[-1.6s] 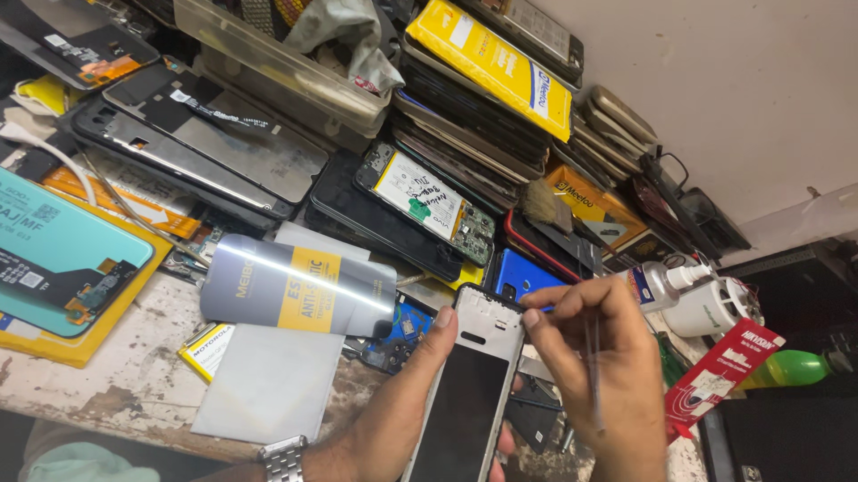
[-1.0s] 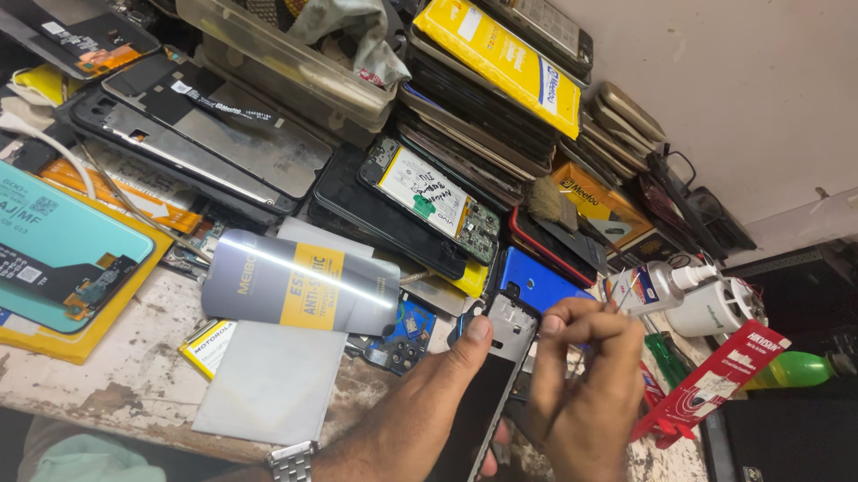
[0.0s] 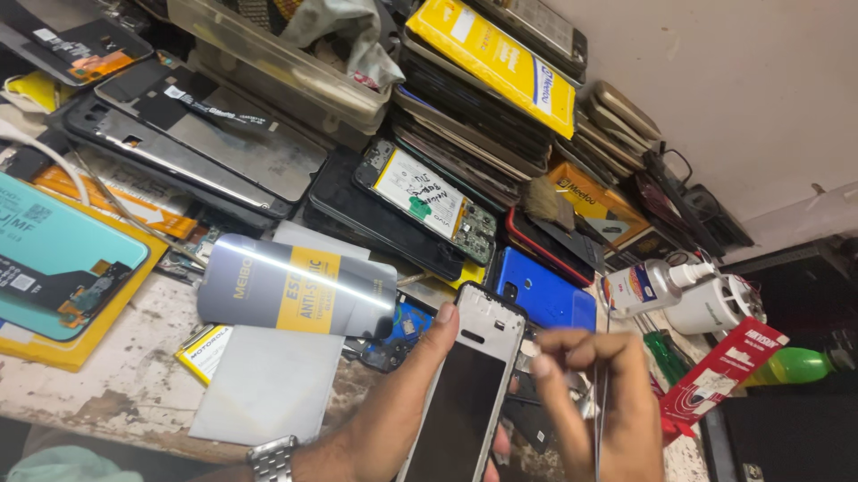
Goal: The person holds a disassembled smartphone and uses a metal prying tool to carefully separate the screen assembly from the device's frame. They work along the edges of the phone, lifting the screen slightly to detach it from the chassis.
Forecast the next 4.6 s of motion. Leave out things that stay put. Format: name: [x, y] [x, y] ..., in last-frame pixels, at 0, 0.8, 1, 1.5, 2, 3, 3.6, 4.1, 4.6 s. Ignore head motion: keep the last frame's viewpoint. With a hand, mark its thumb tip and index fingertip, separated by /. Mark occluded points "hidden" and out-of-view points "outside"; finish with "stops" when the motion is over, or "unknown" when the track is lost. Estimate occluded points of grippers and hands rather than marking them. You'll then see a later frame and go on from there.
smartphone chassis with silver and black face: [465, 391] [464, 401] [478, 417] [480, 430] [481, 439] [476, 440] [479, 466] [485, 473] [452, 418]
metal tweezers: [601, 395] [615, 381] [602, 374] [603, 383] [583, 374] [581, 339] [585, 404] [617, 432] hidden
left hand: [441, 309]/[510, 392] [451, 324]/[516, 378] [466, 335]/[522, 396] [472, 345]/[523, 416] [472, 350]/[530, 396] [468, 353]/[506, 357] [467, 354]/[537, 412] [468, 348]/[542, 440] [488, 400]/[542, 377]
right hand: [545, 366]/[576, 366] [541, 341]/[568, 342] [525, 331]/[564, 341] [541, 354]/[570, 345] [521, 346]/[552, 346] [524, 341]/[555, 355] [528, 373]/[548, 367] [551, 389]/[575, 386] [650, 393]/[670, 395]

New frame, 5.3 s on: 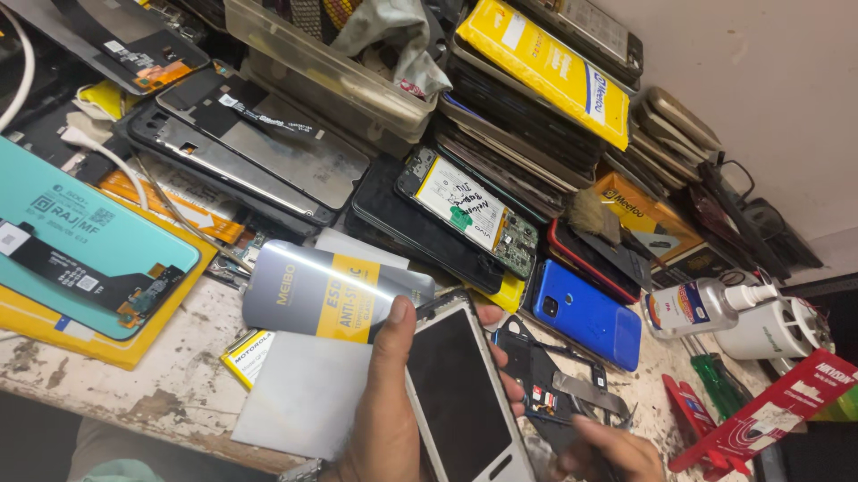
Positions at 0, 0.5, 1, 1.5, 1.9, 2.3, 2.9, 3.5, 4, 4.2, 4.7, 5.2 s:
smartphone chassis with silver and black face: [460, 395] [441, 382] [431, 373] [433, 350] [476, 442] [469, 419] [454, 380] [462, 400] [483, 391] [486, 396] [483, 402] [480, 405]
metal tweezers: hidden hidden hidden hidden hidden hidden hidden hidden hidden [553, 454] [587, 428] [576, 402]
left hand: [398, 302]/[490, 320] [376, 293]/[465, 320] [370, 292]/[445, 315] [365, 278]/[425, 291] [395, 240]/[525, 280] [396, 332]/[485, 355] [390, 294]/[477, 320] [403, 308]/[488, 334] [428, 303]/[483, 314] [441, 306]/[481, 318] [433, 314]/[489, 322] [430, 313]/[504, 318]
right hand: [579, 443]/[582, 421] [509, 425]/[516, 403] [497, 403]/[507, 385] [490, 391]/[506, 377] [518, 442]/[538, 440] [509, 440]/[529, 437] [498, 409]/[510, 400] [501, 417]/[519, 412] [512, 410]/[528, 400] [515, 398]/[532, 390] [550, 368]/[546, 349] [514, 383]/[542, 354]

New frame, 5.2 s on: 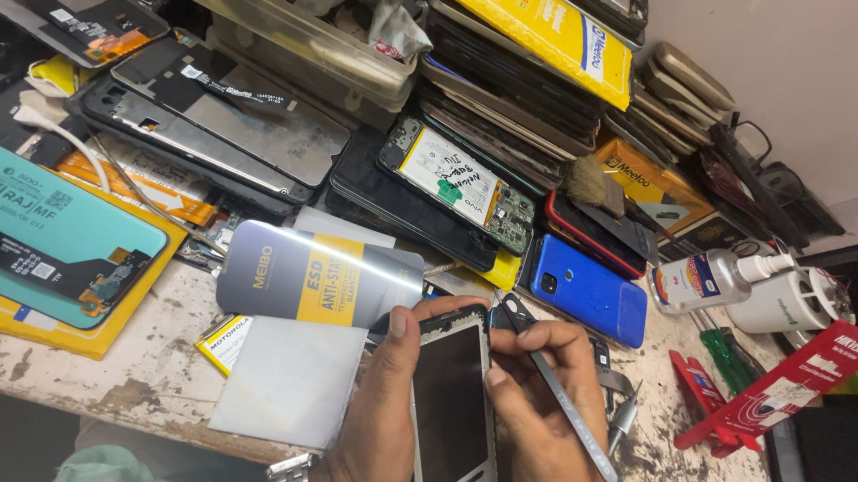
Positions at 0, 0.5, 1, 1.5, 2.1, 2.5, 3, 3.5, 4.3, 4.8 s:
smartphone chassis with silver and black face: [450, 404] [448, 402] [440, 414] [436, 432] [433, 423] [426, 436] [426, 456] [423, 462] [428, 448] outside
metal tweezers: [560, 395] [548, 394] [567, 440] [552, 473] [547, 436] [553, 466] outside outside outside outside
left hand: [394, 308]/[480, 309] [398, 302]/[483, 310] [368, 310]/[465, 312] [356, 328]/[455, 321] [356, 319]/[456, 317] [344, 329]/[449, 318] [331, 347]/[446, 330] [320, 358]/[443, 329] [306, 330]/[447, 300] [370, 471]/[464, 357]
right hand: [496, 375]/[526, 345] [483, 375]/[519, 353] [503, 418]/[553, 408] [501, 426]/[539, 435] [493, 439]/[537, 432] [506, 440]/[537, 448] [509, 458]/[547, 480] [562, 481]/[581, 463] outside outside

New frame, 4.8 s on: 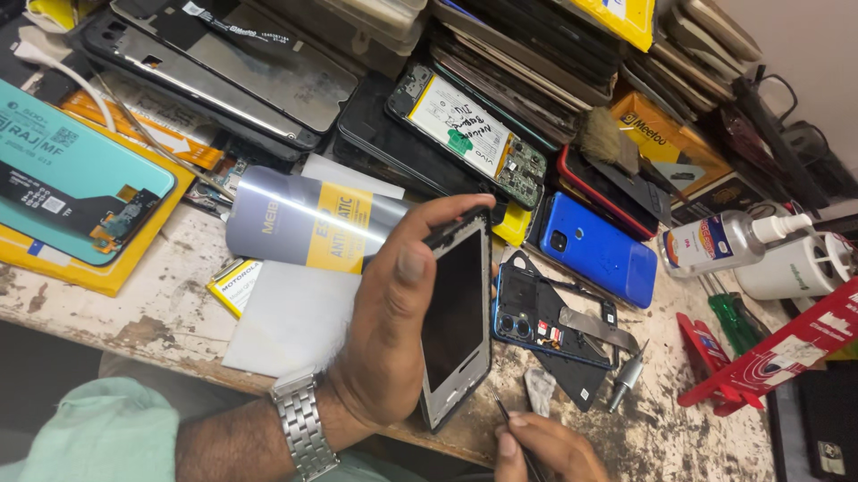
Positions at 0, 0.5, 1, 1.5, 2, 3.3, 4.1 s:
smartphone chassis with silver and black face: [457, 315] [456, 312] [456, 307] [458, 318] [458, 321] [447, 325] [472, 376]
metal tweezers: [526, 453] [511, 442] [510, 437] [509, 445] hidden hidden [612, 434]
left hand: [412, 247]/[487, 208] [435, 257]/[487, 210] [436, 258]/[486, 207] [436, 275]/[488, 215] [434, 271]/[488, 216] [422, 284]/[476, 216] [422, 230]/[522, 281]
right hand: [510, 426]/[525, 426] [491, 412]/[500, 410] [489, 405]/[496, 402] [488, 413]/[496, 414] [482, 426]/[491, 428] [454, 450]/[451, 464] [600, 440]/[574, 426]

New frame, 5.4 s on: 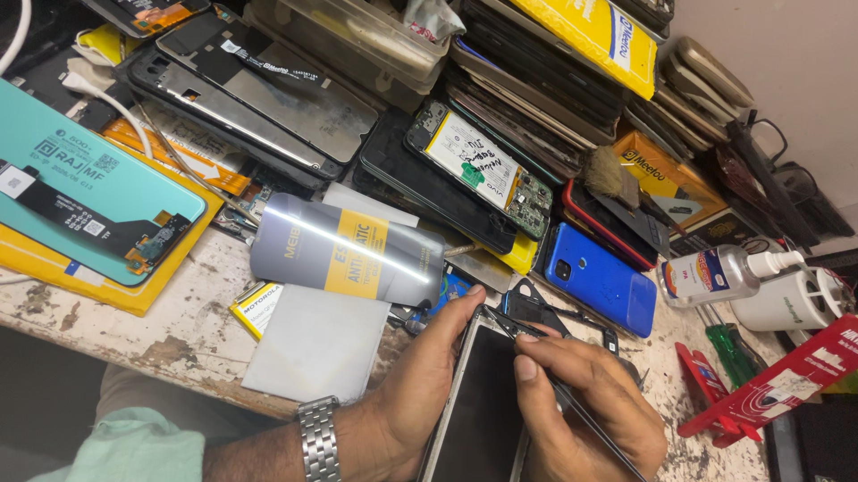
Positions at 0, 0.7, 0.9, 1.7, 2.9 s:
metal tweezers: [570, 402] [573, 403] [578, 408] [517, 343] [599, 398]
left hand: [476, 294]/[541, 326] [482, 300]/[540, 329] [483, 297]/[542, 331] [470, 292]/[538, 336] [492, 299]/[551, 371]
right hand: [520, 361]/[532, 342] [528, 363]/[537, 352] [537, 361]/[550, 348] [510, 347]/[502, 323] [579, 382]/[591, 343]

